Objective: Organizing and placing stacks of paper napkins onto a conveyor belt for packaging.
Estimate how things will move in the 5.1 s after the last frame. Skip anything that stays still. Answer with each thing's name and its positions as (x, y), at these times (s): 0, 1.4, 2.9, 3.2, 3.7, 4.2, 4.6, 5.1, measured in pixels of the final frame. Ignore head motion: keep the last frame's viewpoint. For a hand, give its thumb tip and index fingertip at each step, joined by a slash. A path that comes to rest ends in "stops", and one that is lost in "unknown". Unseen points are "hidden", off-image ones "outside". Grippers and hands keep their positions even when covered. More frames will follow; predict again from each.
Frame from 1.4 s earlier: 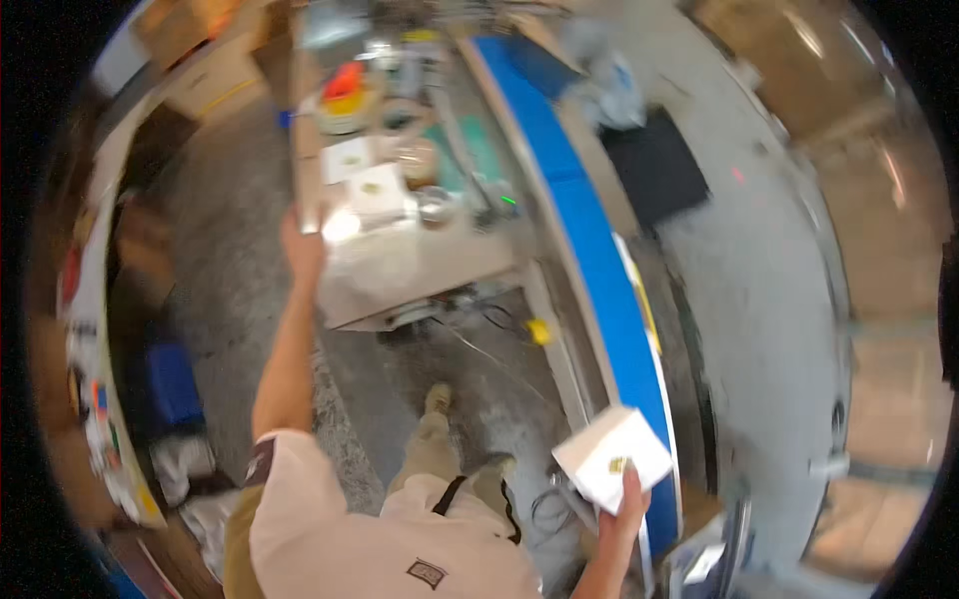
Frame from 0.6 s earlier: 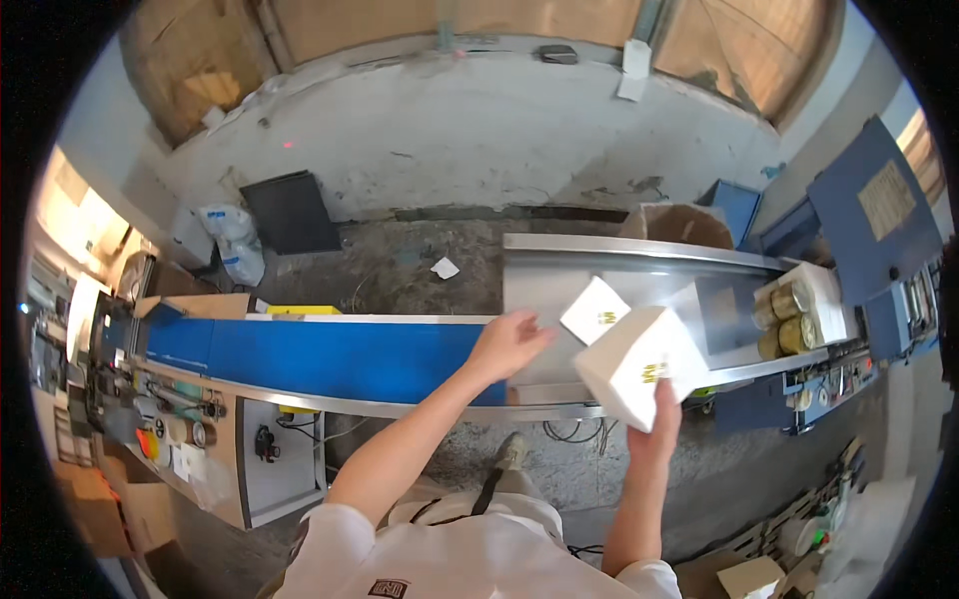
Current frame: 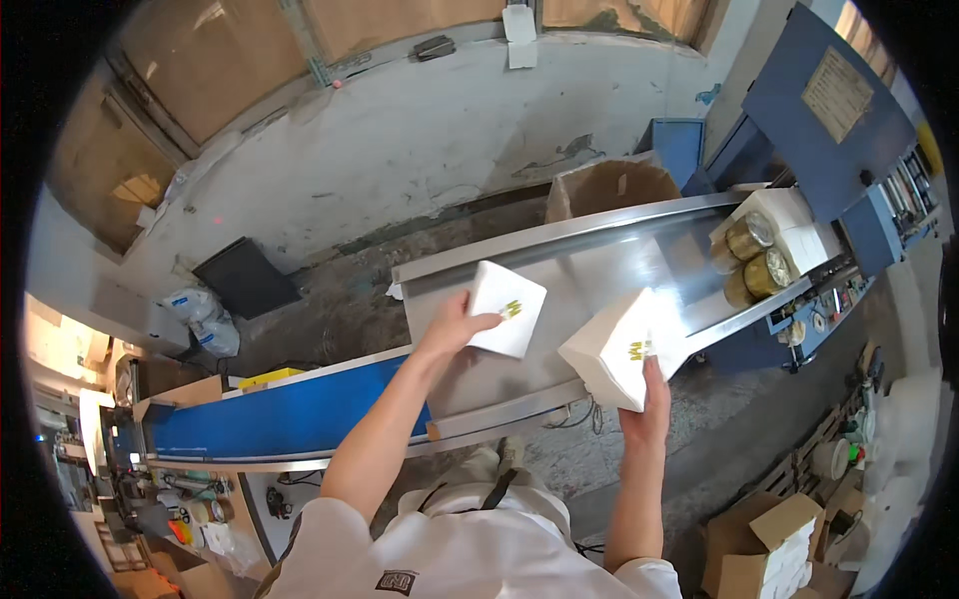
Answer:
white napkin stack with gold logo: (619, 350) (539, 306) (522, 285) (523, 289) (532, 295) (541, 277) (548, 270) (550, 273)
thin bundle of white napkins with gold logo: (505, 310) (558, 243) (561, 289) (554, 292) (559, 286) (572, 272) (583, 265) hidden
left hand: (503, 320)/(494, 304) (537, 245)/(541, 233) (532, 333)/(525, 318) (535, 324)/(522, 312) (545, 315)/(530, 311) (520, 250)/(505, 261) (530, 281)/(521, 271) (539, 332)/(506, 261)
right hand: (656, 361)/(648, 345) (581, 245)/(586, 239) (581, 306)/(588, 279) (575, 308)/(592, 267) (589, 300)/(598, 253) (589, 284)/(580, 285) (582, 302)/(577, 262) (583, 321)/(583, 270)

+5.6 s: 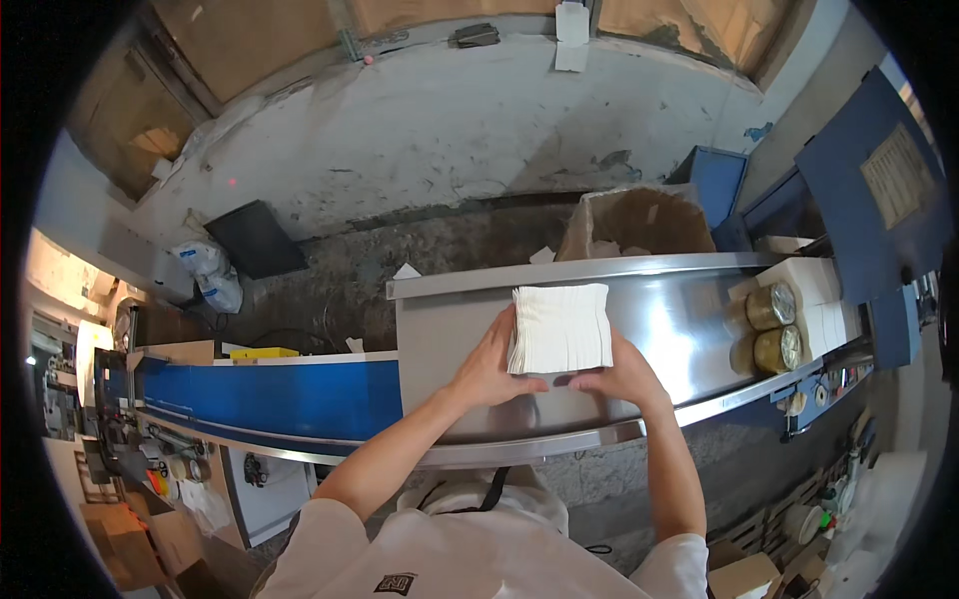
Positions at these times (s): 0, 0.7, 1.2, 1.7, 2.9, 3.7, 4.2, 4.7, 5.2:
white napkin stack with gold logo: (560, 328) (539, 329) (548, 360) (384, 411) (144, 392) stops
left hand: (546, 385)/(521, 303) (485, 324)/(532, 313) (473, 344)/(526, 340) (374, 422)/(367, 388) outside (314, 593)/(320, 592) (257, 552)/(266, 552) (307, 536)/(312, 539) (547, 585)/(548, 579)
right hand: (578, 384)/(596, 313) (575, 363)/(604, 313) (585, 348)/(598, 326) (428, 387)/(440, 346) (145, 381)/(152, 371) (153, 387)/(158, 374) (166, 412)/(169, 406) (437, 573)/(446, 559) outside

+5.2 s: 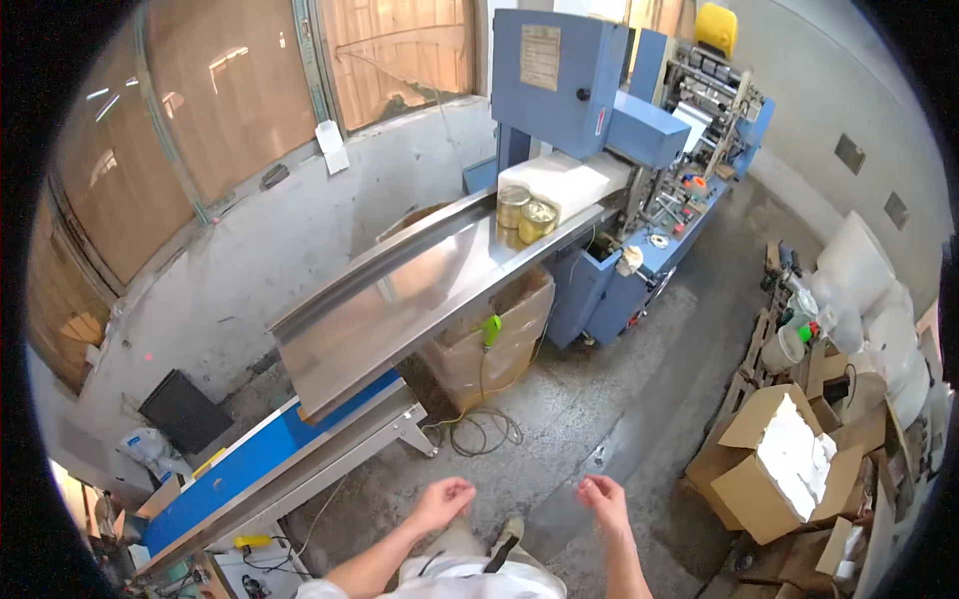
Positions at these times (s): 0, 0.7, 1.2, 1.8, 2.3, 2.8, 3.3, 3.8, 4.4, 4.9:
yellow tape-wrapped cylindrical weight: (538, 222) (538, 222) (523, 229) (568, 198) (607, 214) (580, 244) (558, 246) (596, 240) (579, 235) (535, 223)
grey-brown tape-wrapped cylindrical weight: (512, 207) (512, 207) (503, 206) (490, 205) stops
single white napkin with gold logo: hidden hidden hidden (537, 210) (560, 217) (499, 207) (450, 189) hidden hidden hidden
white napkin stack with gold logo: hidden hidden hidden (547, 174) (547, 174) (547, 174) (547, 174) (548, 185) (532, 213) (401, 298)
left hand: (474, 492)/(475, 491) (523, 291)/(524, 292) (504, 211)/(483, 217) (529, 212)/(530, 223) (538, 213)/(525, 219) (477, 212)/(469, 205) (505, 216)/(505, 227) (555, 201)/(520, 208) (520, 233)/(503, 227) (381, 315)/(370, 308)
right hand: (589, 484)/(588, 480) (589, 326)/(589, 325) (537, 240)/(518, 211) (582, 201)/(572, 170) (619, 192)/(611, 193) (594, 210)/(557, 230) (573, 215)/(548, 228) (613, 210)/(584, 226) (595, 213)/(571, 218) (542, 225)/(540, 198)

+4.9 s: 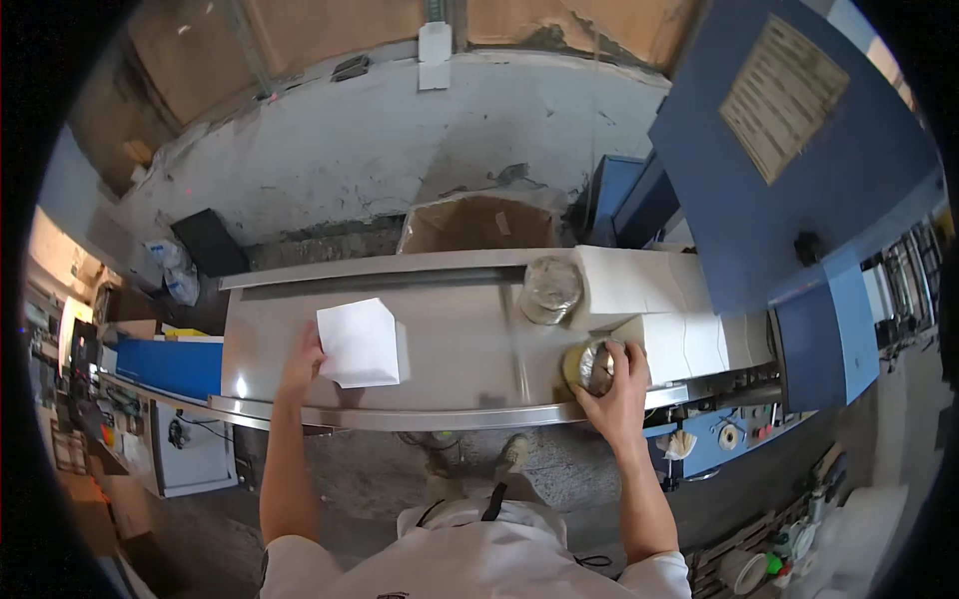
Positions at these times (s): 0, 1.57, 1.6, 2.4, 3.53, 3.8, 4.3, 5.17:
grey-brown tape-wrapped cylindrical weight: (550, 289) (513, 370) (507, 370) (586, 303) stops
white napkin stack with gold logo: (611, 285) (585, 287) (579, 282) (468, 338) (499, 418) (482, 486) (392, 548) (148, 439)
left hand: (325, 351)/(327, 326) (577, 258)/(563, 246) (564, 253)/(555, 243) (469, 323)/(424, 286) (457, 382)/(504, 394) (435, 451)/(479, 463) (359, 550)/(379, 525) (147, 465)/(158, 457)
right hand: (590, 386)/(621, 345) (508, 401)/(514, 352) (507, 401)/(513, 350) (520, 397)/(521, 340) (597, 431)/(544, 403) (529, 500)/(530, 465) (449, 552)/(457, 517) (144, 423)/(154, 401)

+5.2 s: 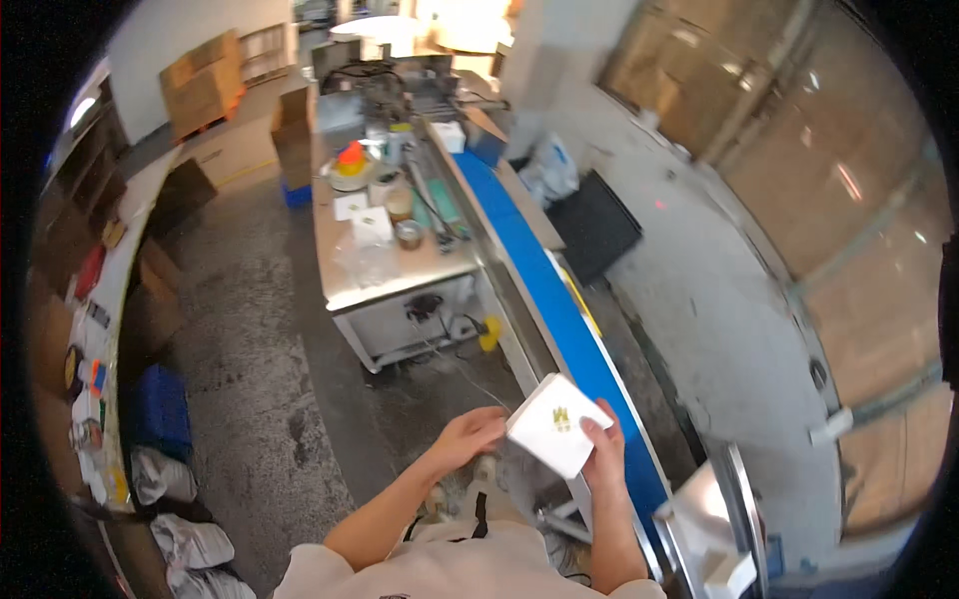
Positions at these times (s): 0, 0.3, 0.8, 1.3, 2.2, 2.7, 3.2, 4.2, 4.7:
white napkin stack with gold logo: (730, 577) (730, 577) (730, 577) (730, 577) (730, 577) (727, 561) (707, 494) (730, 499) (677, 431)
white napkin stack with gold logo: (559, 425) (536, 223) (464, 151) stops
left hand: (505, 428)/(505, 416) (377, 416)/(378, 421) (356, 459)/(352, 463) (357, 409)/(358, 412) (631, 431)/(626, 431) (688, 477)/(677, 477) (710, 478)/(699, 481) (730, 470)/(729, 485) (669, 402)/(669, 418)
right hand: (591, 421)/(603, 402) (554, 231)/(556, 228) (479, 154)/(484, 162) (491, 172)/(490, 180) (729, 576)/(730, 578) (724, 566)/(718, 570) (704, 508)/(704, 507) (748, 514)/(758, 511) (687, 444)/(698, 439)

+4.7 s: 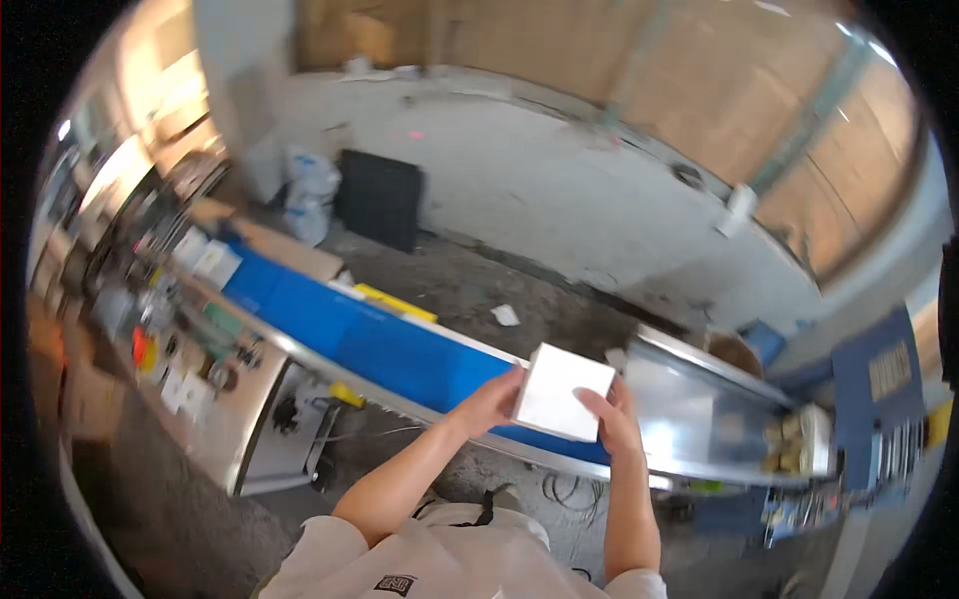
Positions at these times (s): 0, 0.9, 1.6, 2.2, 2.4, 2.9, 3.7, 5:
yellow tape-wrapped cylindrical weight: (791, 455) (791, 455) (791, 455) (791, 455) (791, 455) (791, 455) (786, 461) (795, 506)
white napkin stack with gold logo: (563, 392) (236, 267) (240, 276) stops
left hand: (531, 373)/(548, 376) (279, 450)/(279, 459) (309, 472)/(308, 470) (512, 556)/(509, 550) (591, 593)/(586, 586) (689, 525)/(683, 513) (791, 439)/(780, 427) (803, 463)/(795, 449)
right hand: (585, 394)/(599, 367) (244, 265)/(259, 260) (313, 303)/(310, 312) (608, 592)/(604, 585) outside outside (793, 481)/(805, 463) (815, 509)/(816, 491)

